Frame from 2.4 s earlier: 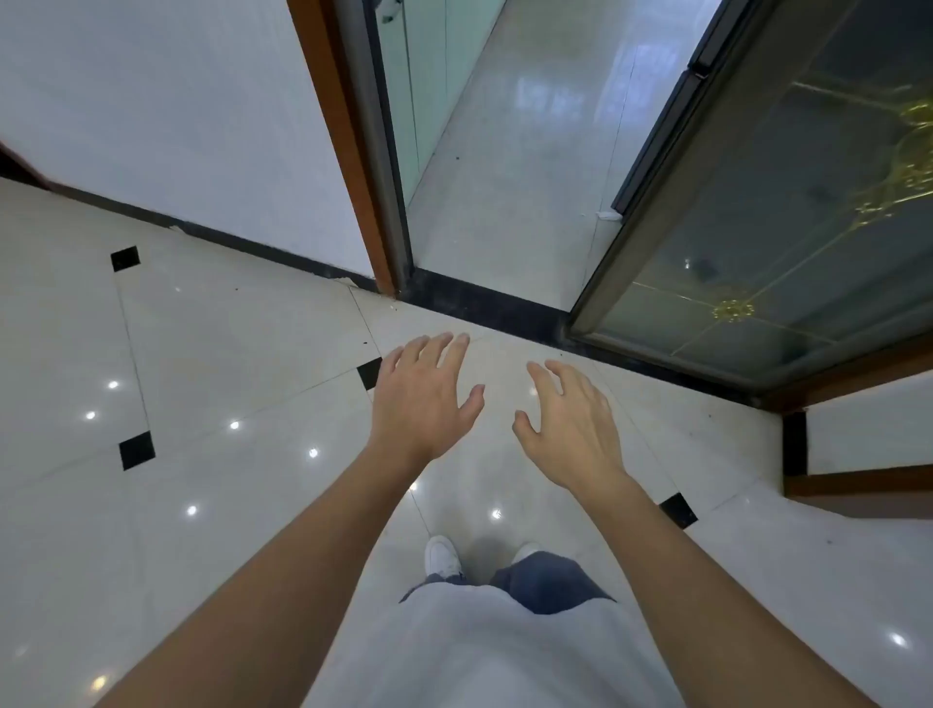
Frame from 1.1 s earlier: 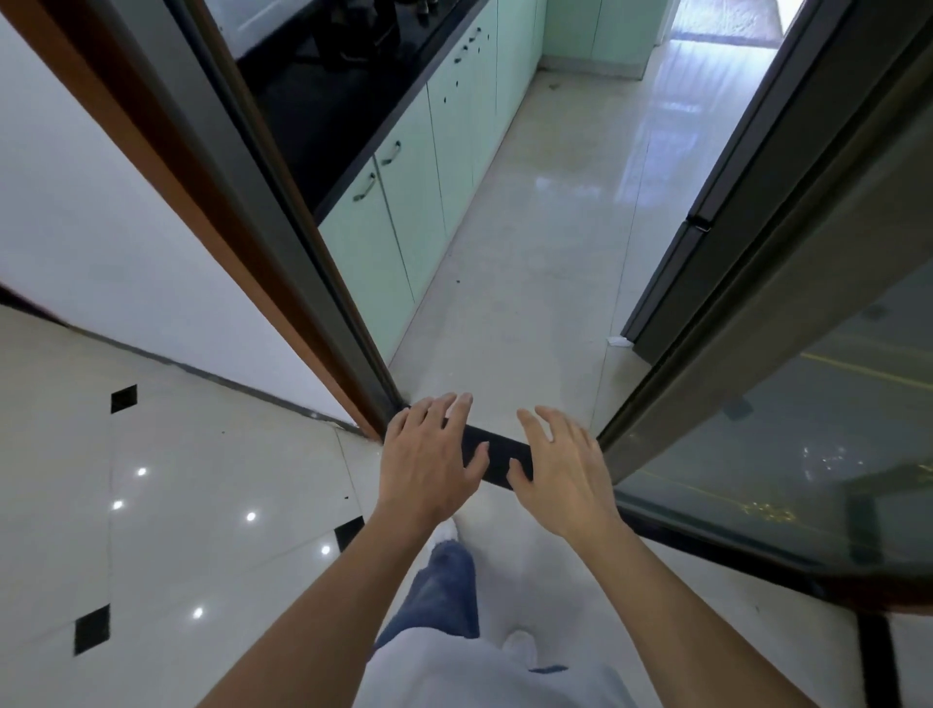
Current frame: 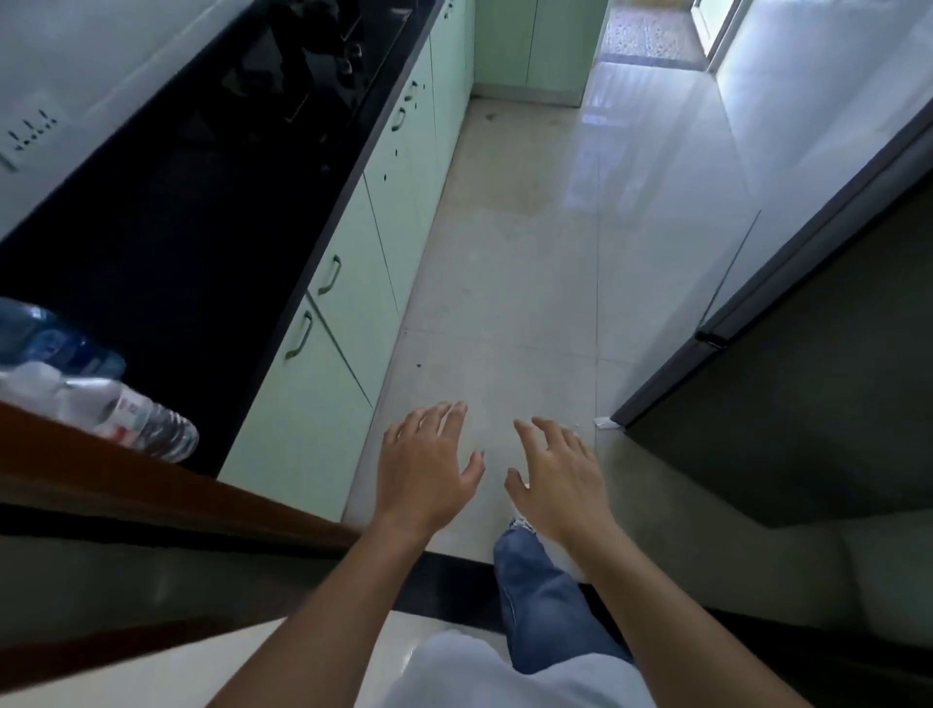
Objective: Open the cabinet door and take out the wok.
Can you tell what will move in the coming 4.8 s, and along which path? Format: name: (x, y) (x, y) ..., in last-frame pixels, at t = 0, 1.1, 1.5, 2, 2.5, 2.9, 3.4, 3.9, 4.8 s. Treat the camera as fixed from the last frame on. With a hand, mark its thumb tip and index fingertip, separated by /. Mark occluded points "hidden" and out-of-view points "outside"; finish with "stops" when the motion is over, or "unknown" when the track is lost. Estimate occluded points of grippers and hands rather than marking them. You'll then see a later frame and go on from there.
pale green cabinet door: (303, 423) (303, 423) (303, 423) (303, 423) (303, 423) (295, 424) (312, 480) (322, 496) (305, 565)
pale green cabinet door: (359, 292) (359, 292) (359, 292) (359, 292) (359, 292) (361, 283) (386, 273) (387, 273) (429, 254)
left hand: (479, 448)/(458, 402) (444, 230)/(419, 223) (382, 236)/(354, 236) (357, 280)/(329, 298) (336, 319)/(300, 326) (351, 331)/(324, 339) (411, 367)/(388, 378) (409, 362)/(409, 393) (426, 389)/(379, 388)
right hand: (509, 467)/(521, 418) (465, 236)/(460, 209) (401, 223)/(385, 200) (375, 263)/(349, 252) (347, 298)/(323, 285) (362, 297)/(349, 291) (420, 276)/(414, 279) (410, 280)/(424, 275) (474, 248)/(446, 227)

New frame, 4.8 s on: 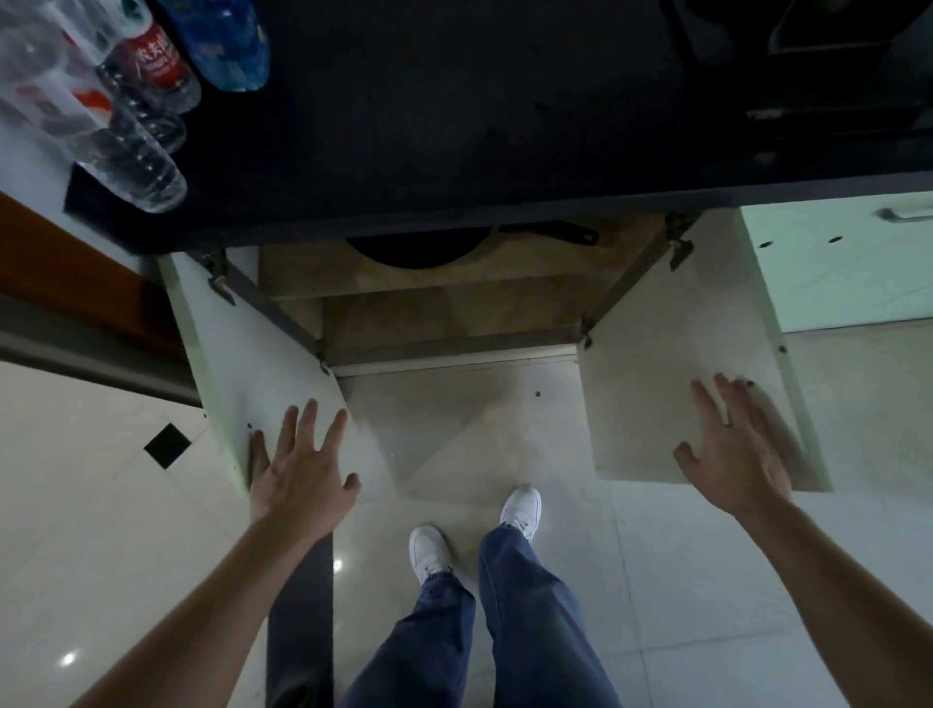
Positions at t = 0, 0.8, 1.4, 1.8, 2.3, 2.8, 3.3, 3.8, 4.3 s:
pale green cabinet door: (255, 372) (236, 413) stops
black wok with long handle: (420, 247) (420, 247) (420, 247) (434, 239) (461, 243) (460, 244) (470, 261) (492, 313) (526, 377)
left hand: (362, 467)/(341, 398) (446, 376)/(423, 342) (538, 276)/(540, 218) (537, 284)/(526, 253) (503, 301)/(505, 313) (513, 299)/(516, 298) (516, 323)/(521, 322) (548, 433)/(556, 430) (572, 588)/(580, 581)
right hand: (683, 453)/(703, 389) (622, 369)/(635, 319) (555, 246)/(568, 215) (535, 283)/(545, 275) (509, 331)/(521, 329) (495, 321)/(494, 328) (502, 336)/(507, 362) (527, 460)/(528, 498) (538, 629)/(530, 674)

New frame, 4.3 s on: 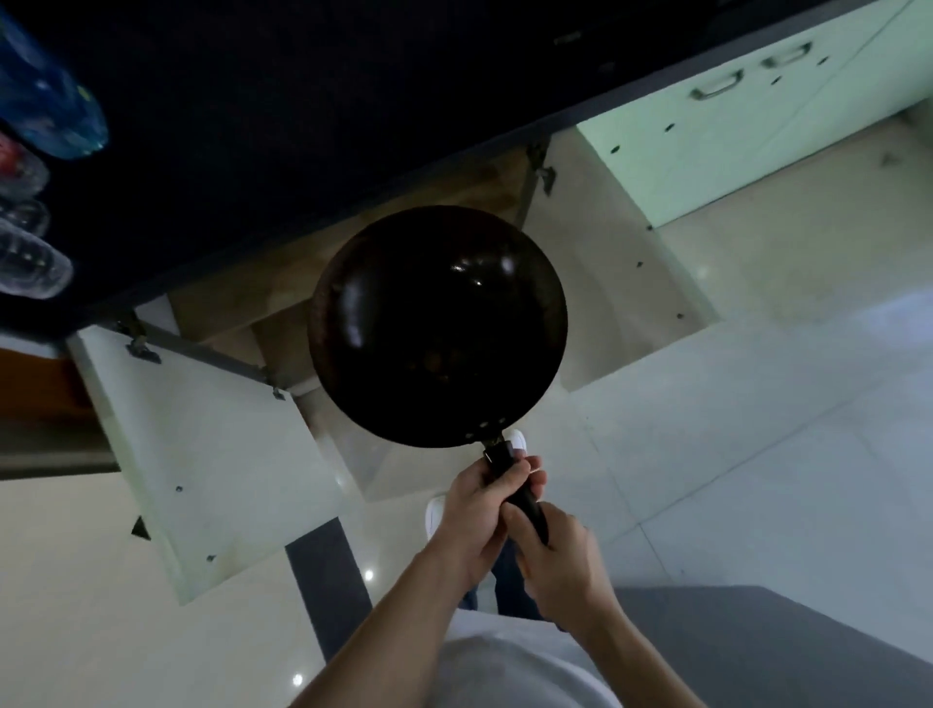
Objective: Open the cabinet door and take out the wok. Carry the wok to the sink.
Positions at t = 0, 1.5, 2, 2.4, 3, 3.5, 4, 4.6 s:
black wok with long handle: (437, 326) outside outside outside outside outside outside outside
left hand: (523, 472)/(531, 467) outside outside outside outside outside outside outside
right hand: (506, 511)/(509, 544) outside outside outside outside outside outside outside

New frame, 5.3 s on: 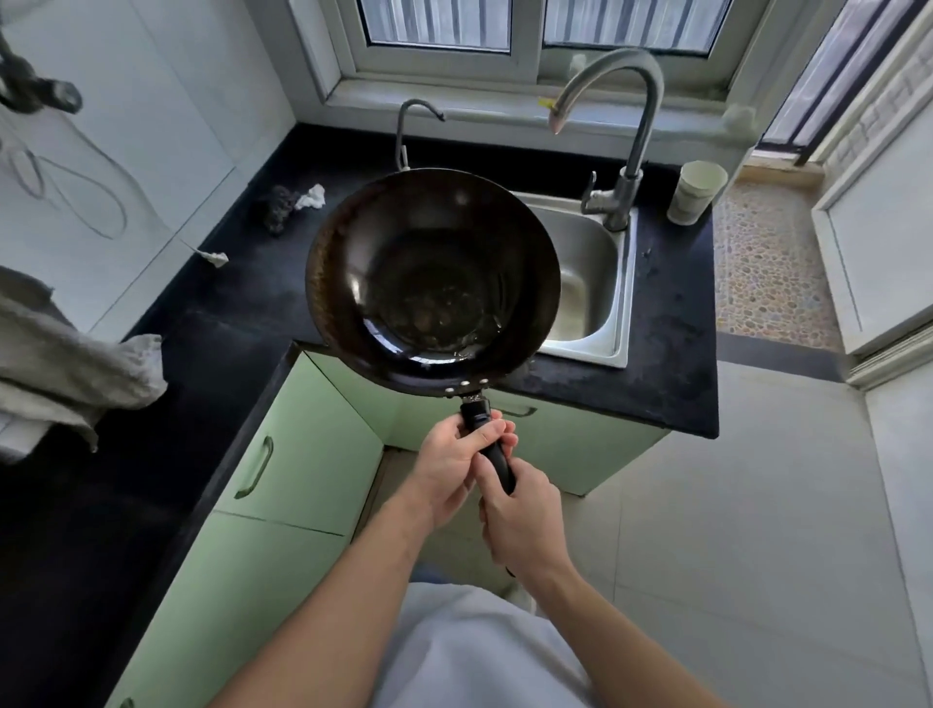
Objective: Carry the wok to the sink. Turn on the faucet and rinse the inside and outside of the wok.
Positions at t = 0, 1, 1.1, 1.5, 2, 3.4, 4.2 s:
black wok with long handle: (433, 282) (463, 228) (468, 232) (481, 236) (487, 234) (497, 231) (498, 232)
left hand: (502, 428)/(504, 419) (476, 326)/(485, 334) (477, 330)/(487, 337) (484, 332)/(492, 342) (482, 327)/(493, 339) (484, 319)/(492, 329) (483, 321)/(493, 331)
right hand: (477, 458)/(481, 497) (451, 342)/(444, 360) (455, 347)/(446, 362) (462, 347)/(453, 365) (464, 342)/(455, 353) (583, 205)/(595, 173) (577, 205)/(589, 173)

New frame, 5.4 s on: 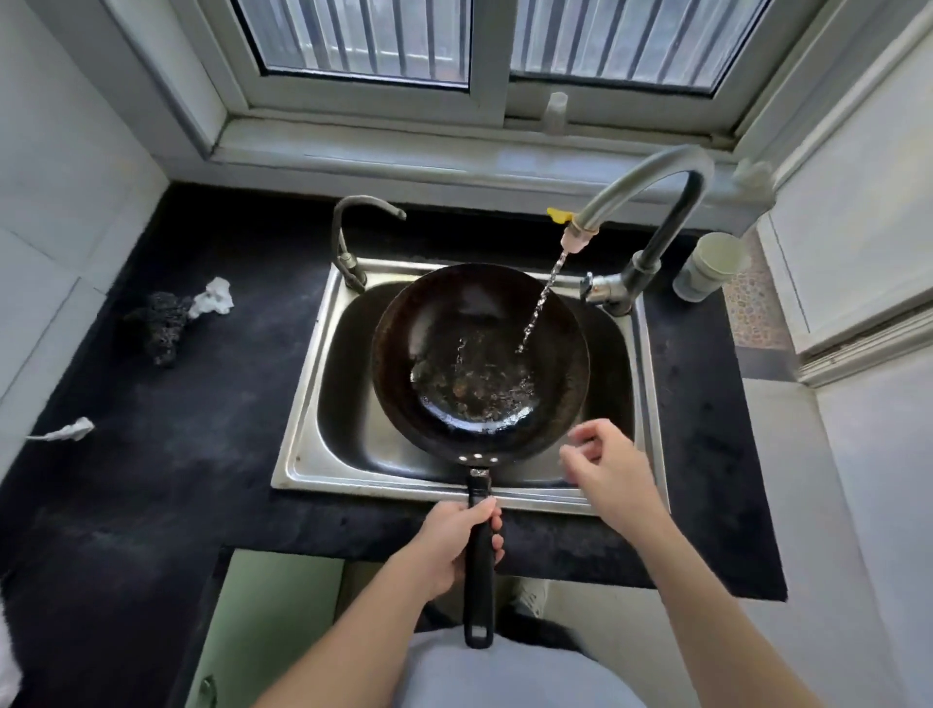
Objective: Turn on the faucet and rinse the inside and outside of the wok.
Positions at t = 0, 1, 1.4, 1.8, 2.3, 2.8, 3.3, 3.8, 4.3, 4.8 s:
black wok with long handle: (481, 365) (466, 370) (447, 343) (469, 362) (428, 344) (471, 358) (435, 351) (470, 334) (477, 378) (483, 372)
left hand: (497, 506)/(504, 520) (497, 524)/(513, 529) (501, 497)/(513, 493) (529, 510)/(531, 515) (498, 474)/(504, 483) (531, 491)/(533, 504) (507, 484)/(508, 494) (526, 471)/(525, 482) (545, 514)/(546, 524) (565, 505)/(568, 512)
right hand: (558, 454)/(566, 446) (469, 545)/(463, 580) (478, 522)/(476, 558) (503, 534)/(510, 554) (478, 506)/(481, 522) (511, 520)/(516, 524) (488, 517)/(492, 550) (513, 499)/(511, 529) (526, 542)/(536, 556) (547, 531)/(555, 513)

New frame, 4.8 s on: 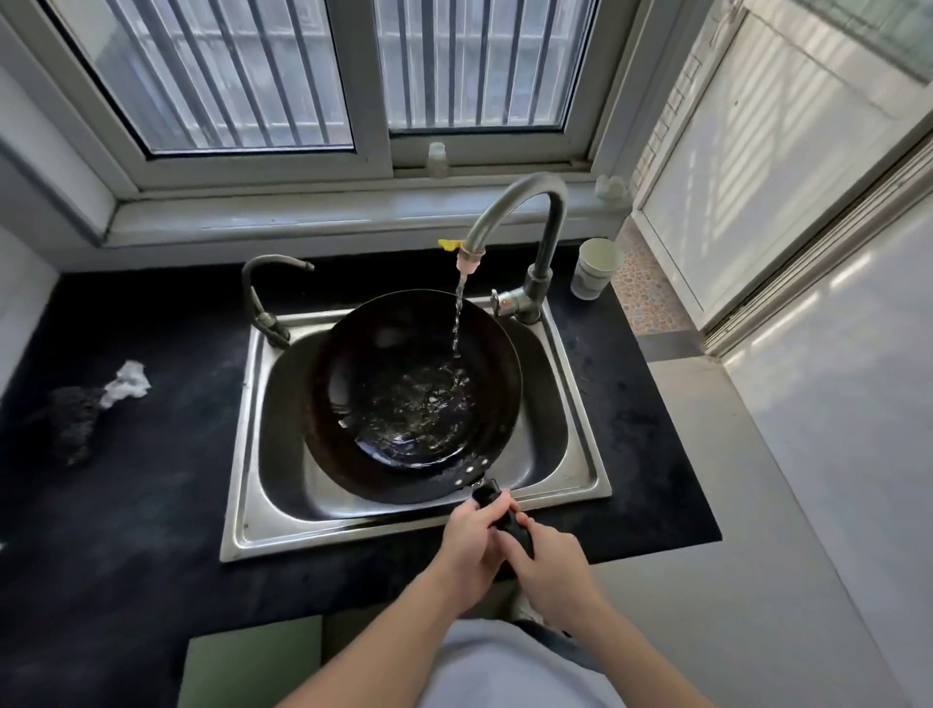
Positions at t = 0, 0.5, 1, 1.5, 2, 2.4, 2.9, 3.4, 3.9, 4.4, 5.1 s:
black wok with long handle: (414, 396) (426, 393) (389, 408) (418, 415) (426, 422) (424, 406) (387, 402) (364, 419) (355, 415) stops
left hand: (512, 500)/(515, 506) (521, 503)/(521, 503) (488, 511)/(490, 515) (511, 515)/(513, 522) (512, 532)/(515, 536) (511, 508)/(515, 516) (470, 526)/(472, 526) (429, 551)/(423, 554) (423, 546)/(422, 546) (426, 546)/(431, 545) (437, 533)/(437, 538)
right hand: (500, 528)/(507, 512) (506, 529)/(516, 514) (476, 537)/(487, 554) (500, 543)/(517, 574) (498, 559)/(510, 602) (500, 533)/(512, 567) (455, 567)/(456, 559) (408, 603)/(410, 620) (400, 598)/(402, 611) (404, 595)/(408, 606) (424, 559)/(435, 551)

